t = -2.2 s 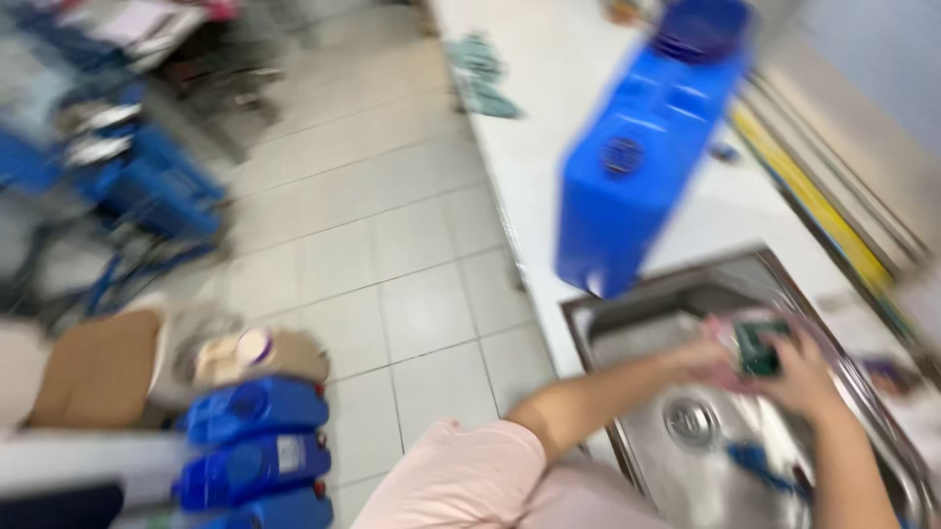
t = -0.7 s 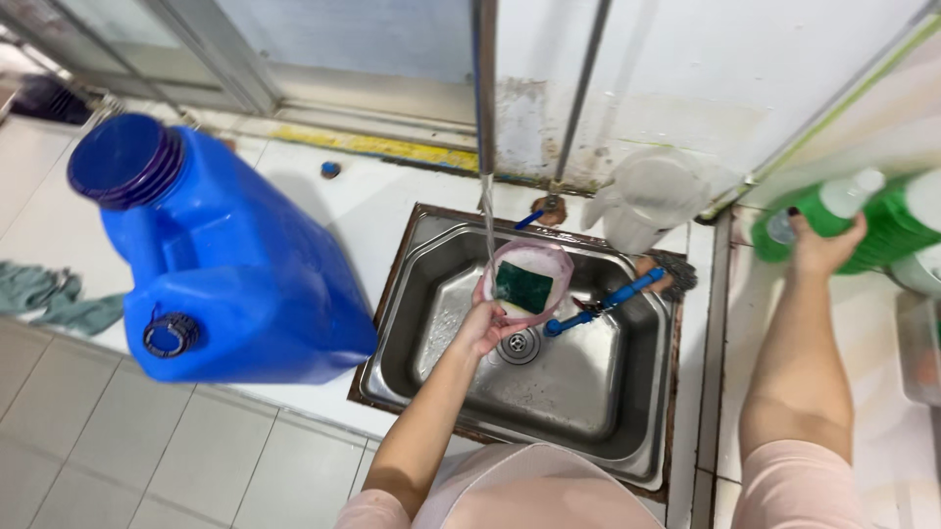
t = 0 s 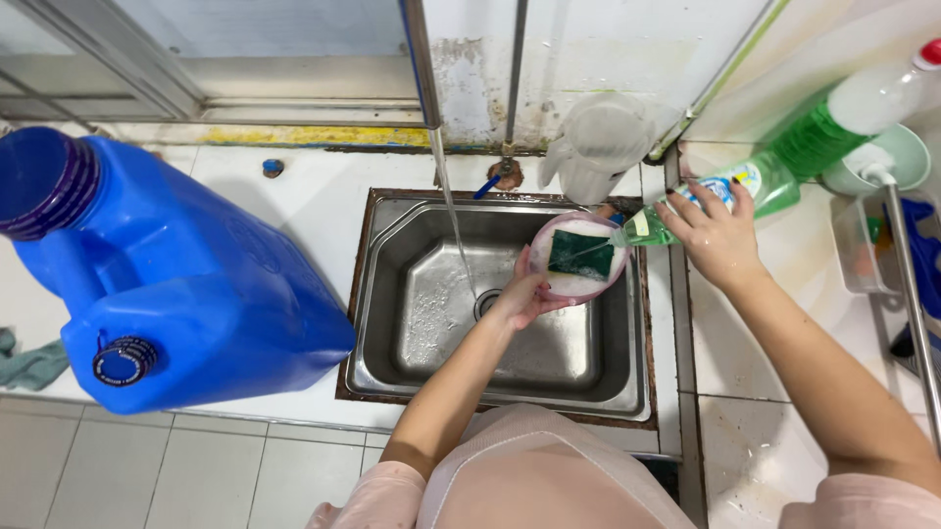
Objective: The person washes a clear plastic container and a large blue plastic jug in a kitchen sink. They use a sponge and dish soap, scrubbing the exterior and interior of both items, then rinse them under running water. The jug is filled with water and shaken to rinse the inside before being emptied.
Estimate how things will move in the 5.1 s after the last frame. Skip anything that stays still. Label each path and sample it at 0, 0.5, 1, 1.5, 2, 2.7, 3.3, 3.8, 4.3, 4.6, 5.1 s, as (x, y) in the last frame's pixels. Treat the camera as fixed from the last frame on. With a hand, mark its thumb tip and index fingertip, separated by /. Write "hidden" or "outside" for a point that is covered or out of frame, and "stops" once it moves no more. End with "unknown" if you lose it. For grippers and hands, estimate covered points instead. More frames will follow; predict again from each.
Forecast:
pink plastic bowl: (578, 259) (578, 260) (571, 262) (621, 241) (717, 206) (762, 322) stops
green and yellow sponge: (581, 254) (575, 263) (566, 264) (613, 245) (717, 208) (758, 320) stops
small green dish soap bottle: (713, 200) (700, 181) (693, 183) (720, 230) (805, 224) (740, 160) stops
clear plastic pitcher: (597, 147) (597, 147) (597, 147) (597, 147) (597, 147) (597, 147) (533, 182) (468, 251) (445, 274) (463, 235) (481, 243)
steel wool scrubber: (632, 206) (632, 206) (632, 206) (632, 206) (632, 206) (632, 206) (635, 194) (464, 249) (466, 272) (497, 251) (469, 256)
left hand: (547, 285)/(527, 247) (548, 289)/(527, 249) (541, 287)/(520, 249) (586, 262)/(573, 220) (681, 228)/(670, 187) (600, 181)/(580, 152) (519, 182)/(531, 188) (442, 243)/(434, 232) (424, 244)/(434, 240) (487, 240)/(467, 224) (429, 227)/(437, 217)
right hand: (689, 223)/(663, 204) (674, 211)/(653, 193) (671, 210)/(650, 193) (716, 246)/(711, 211) (796, 227)/(840, 204) (730, 189)/(752, 173) (636, 210)/(643, 191) (478, 251)/(472, 241) (444, 258)/(434, 256) (484, 226)/(471, 225) (454, 251)/(449, 234)

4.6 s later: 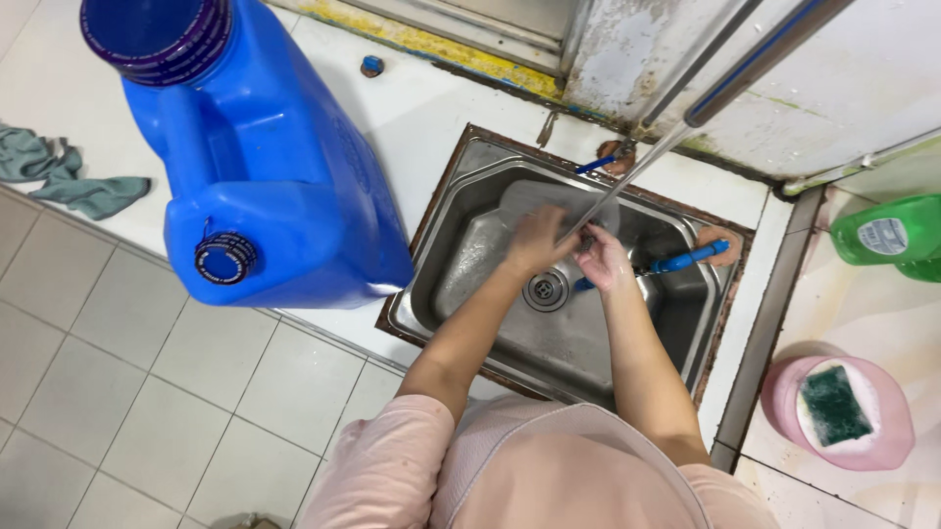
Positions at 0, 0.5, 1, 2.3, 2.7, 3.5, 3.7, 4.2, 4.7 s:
clear plastic pitcher: (556, 215) (573, 231) (585, 238) (530, 239) (557, 228) (539, 238) (524, 239) (515, 246) (541, 274)
steel wool scrubber: (584, 242) (555, 239) (608, 218) (539, 258) (566, 240) (537, 237) (542, 259) (539, 243) (634, 215)
left hand: (584, 232)/(568, 207) (528, 199)/(538, 189) (561, 210)/(568, 199) (492, 193)/(508, 194) (517, 196)/(532, 196) (505, 203)/(515, 198) (497, 204)/(499, 203) (510, 228)/(515, 219) (507, 217)/(513, 230)
right hand: (583, 214)/(569, 208) (544, 231)/(544, 211) (581, 223)/(604, 205) (547, 267)/(538, 258) (556, 224)/(550, 212) (533, 243)/(528, 227) (560, 264)/(549, 264) (557, 268)/(548, 264) (626, 230)/(625, 209)

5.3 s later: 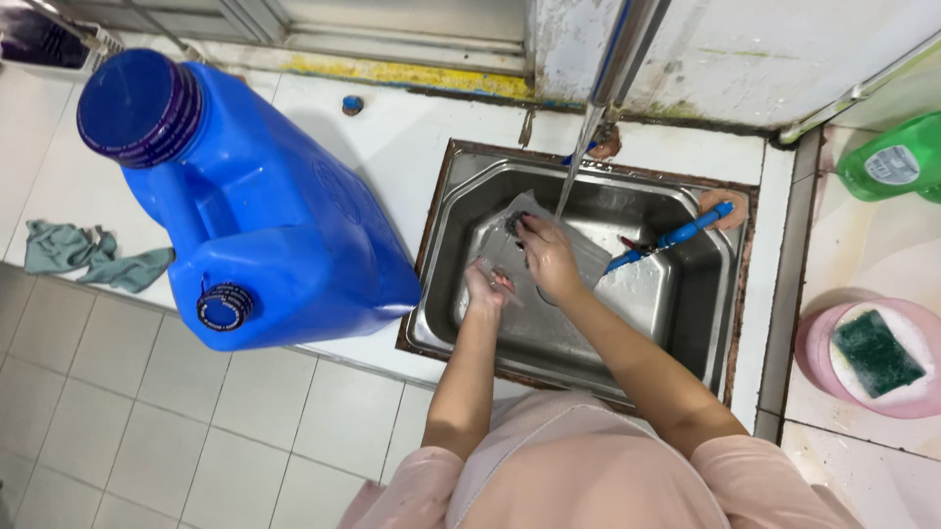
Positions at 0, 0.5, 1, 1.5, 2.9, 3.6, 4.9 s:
clear plastic pitcher: (541, 253) (552, 240) (581, 234) (528, 241) (533, 250) (506, 243) (500, 209)
steel wool scrubber: (516, 225) (565, 201) (559, 214) (521, 201) (547, 194) (515, 189) hidden
left hand: (481, 250)/(496, 258) (502, 238)/(521, 243) (510, 220)/(527, 229) (464, 246)/(481, 250) (474, 246)/(497, 239) (469, 232)/(479, 231) (421, 234)/(445, 238)
right hand: (533, 230)/(527, 213) (550, 231)/(544, 226) (576, 220)/(563, 204) (525, 209)/(513, 196) (546, 209)/(534, 190) (520, 196)/(504, 185) (559, 203)/(548, 190)

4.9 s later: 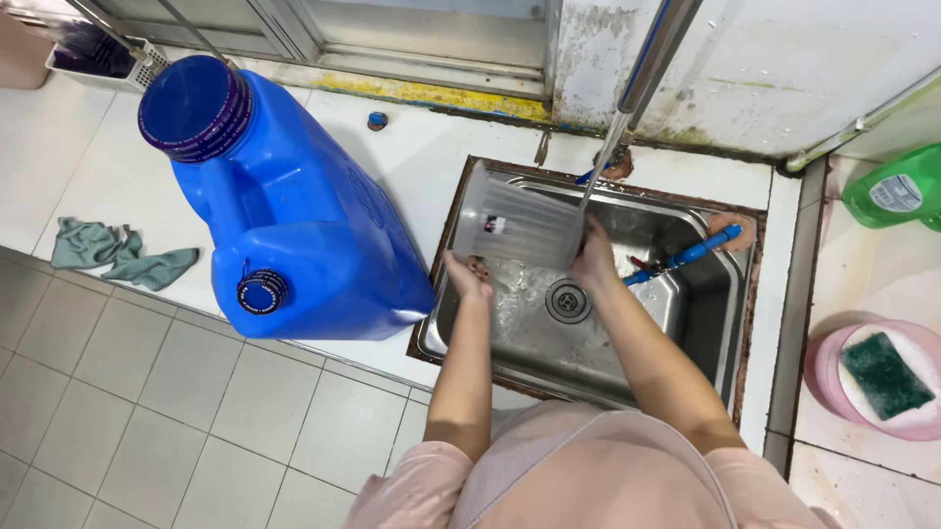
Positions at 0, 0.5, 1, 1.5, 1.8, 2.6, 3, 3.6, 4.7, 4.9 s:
clear plastic pitcher: (518, 222) (609, 236) (592, 236) (598, 249) (604, 254) (604, 255) (569, 251) (508, 284) (781, 146) (765, 148)
steel wool scrubber: hidden (651, 304) (577, 234) (596, 266) (633, 258) (677, 247) (674, 228) (530, 232) (799, 210) (782, 198)
left hand: (440, 243)/(463, 248) (579, 217)/(576, 192) (560, 229)/(564, 208) (599, 217)/(599, 211) (605, 254)/(619, 213) (563, 213)/(578, 229) (506, 251)/(533, 249) (454, 278)/(470, 278) (744, 174)/(750, 175) (731, 174)/(734, 173)
right hand: (575, 217)/(564, 205) (660, 285)/(643, 274) (577, 210)/(575, 197) (602, 283)/(599, 261) (641, 270)/(638, 258) (694, 242)/(699, 217) (681, 239)/(685, 213) (540, 240)/(527, 214) (791, 223)/(815, 202) (743, 236)/(760, 219)

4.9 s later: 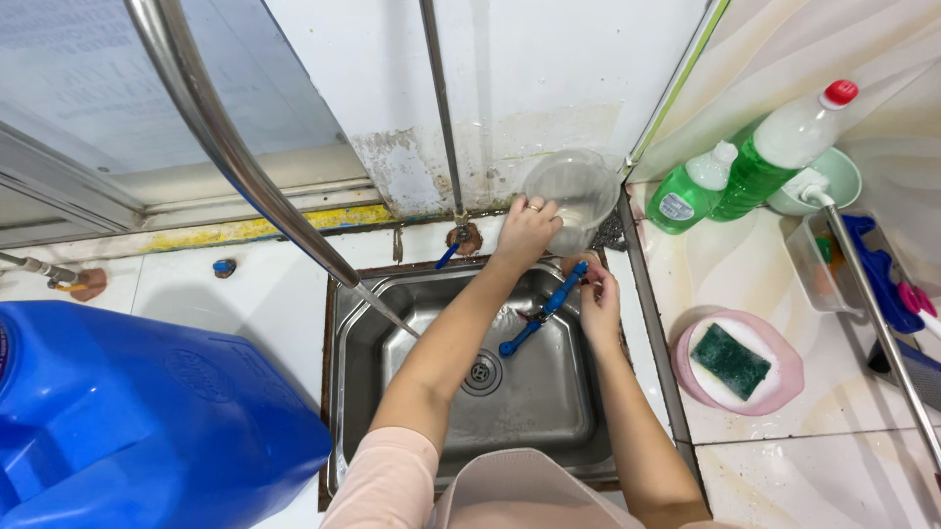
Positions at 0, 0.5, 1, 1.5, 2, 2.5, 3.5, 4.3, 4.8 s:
pink plastic bowl: (737, 361) (737, 361) (737, 361) (737, 361) (737, 361) (737, 361) (636, 321) (396, 290) (388, 302)
green and yellow sponge: (731, 360) (731, 360) (731, 360) (731, 360) (731, 360) (700, 351) (625, 318) (387, 293) (382, 308)
large blue plastic jug: (147, 416) (147, 416) (147, 416) (112, 422) (210, 393) (415, 388) (432, 398) stops
left hand: (551, 230)/(553, 228) (471, 275)/(462, 255) (422, 323)/(436, 337) (101, 363)/(47, 344) (213, 411)/(156, 342) (373, 395)/(354, 348) (519, 397)/(496, 324) (402, 352)/(365, 338) (374, 345)/(361, 330)
right hand: (583, 277)/(590, 259) (496, 310)/(485, 302) (406, 326)/(425, 330) (420, 257)/(418, 256) (472, 275)/(462, 257) (701, 378)/(715, 327) (694, 320)/(681, 322) (417, 224)/(397, 236) unknown

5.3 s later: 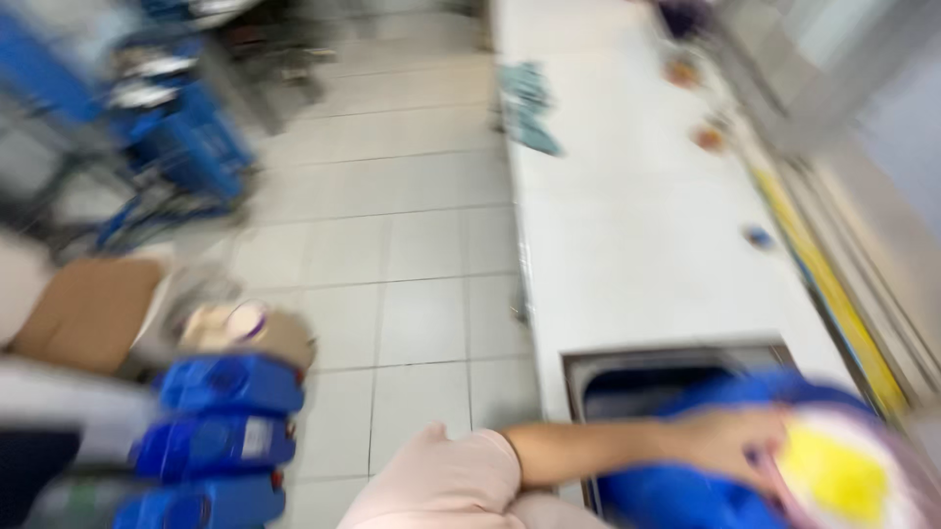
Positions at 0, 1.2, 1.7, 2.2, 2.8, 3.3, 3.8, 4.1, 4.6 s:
pink plastic bowl: (845, 473) (835, 512) (847, 523) (845, 524) (840, 514) (846, 523) (839, 523) outside outside
green and yellow sponge: (835, 473) (825, 514) (802, 495) (841, 466) (823, 482) (832, 521) outside outside outside
left hand: (774, 491)/(768, 454) (755, 514)/(754, 468) (756, 519)/(754, 475) (760, 521)/(761, 475) (749, 506)/(753, 468) outside/(768, 481) (759, 525)/(753, 478) outside/(765, 489) outside/(807, 523)
right hand: (878, 446)/(870, 441) (865, 477)/(848, 464) (768, 509)/(809, 461) (822, 477)/(853, 468) (808, 492)/(828, 454) (810, 483)/(846, 453) outside/(940, 509) outside/(930, 515) outside

